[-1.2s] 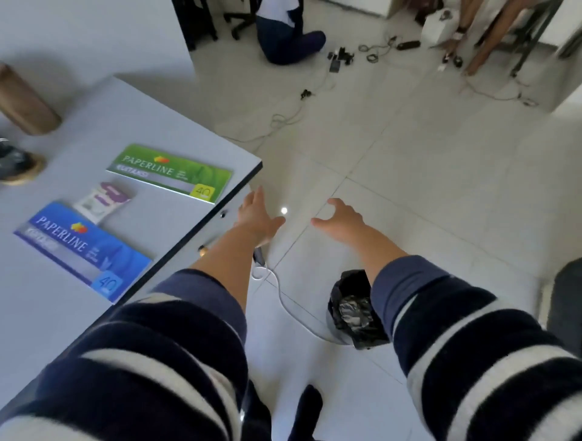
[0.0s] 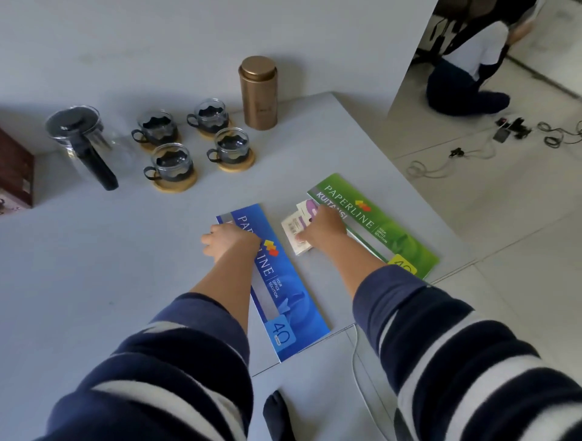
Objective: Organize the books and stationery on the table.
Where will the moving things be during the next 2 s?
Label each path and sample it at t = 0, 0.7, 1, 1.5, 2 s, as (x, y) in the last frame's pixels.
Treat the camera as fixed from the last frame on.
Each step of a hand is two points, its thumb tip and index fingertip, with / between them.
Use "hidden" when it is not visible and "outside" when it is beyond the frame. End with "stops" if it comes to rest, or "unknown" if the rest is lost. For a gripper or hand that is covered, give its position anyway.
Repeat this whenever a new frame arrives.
blue Paperline receipt book: (272, 280) (283, 269) (286, 260) (324, 178) (311, 148)
green Paperline receipt book: (373, 227) (369, 238) (365, 241) (355, 174) (324, 144)
small white and purple stationery packet: (301, 225) (354, 212) (357, 208) (355, 130) (321, 106)
left hand: (253, 241)/(219, 234) (253, 223)/(245, 222) (260, 213)/(252, 209) (305, 147)/(303, 140) (298, 120)/(292, 119)
right hand: (297, 237)/(312, 214) (343, 226)/(373, 197) (349, 221)/(370, 201) (346, 146)/(350, 138) (313, 122)/(319, 123)

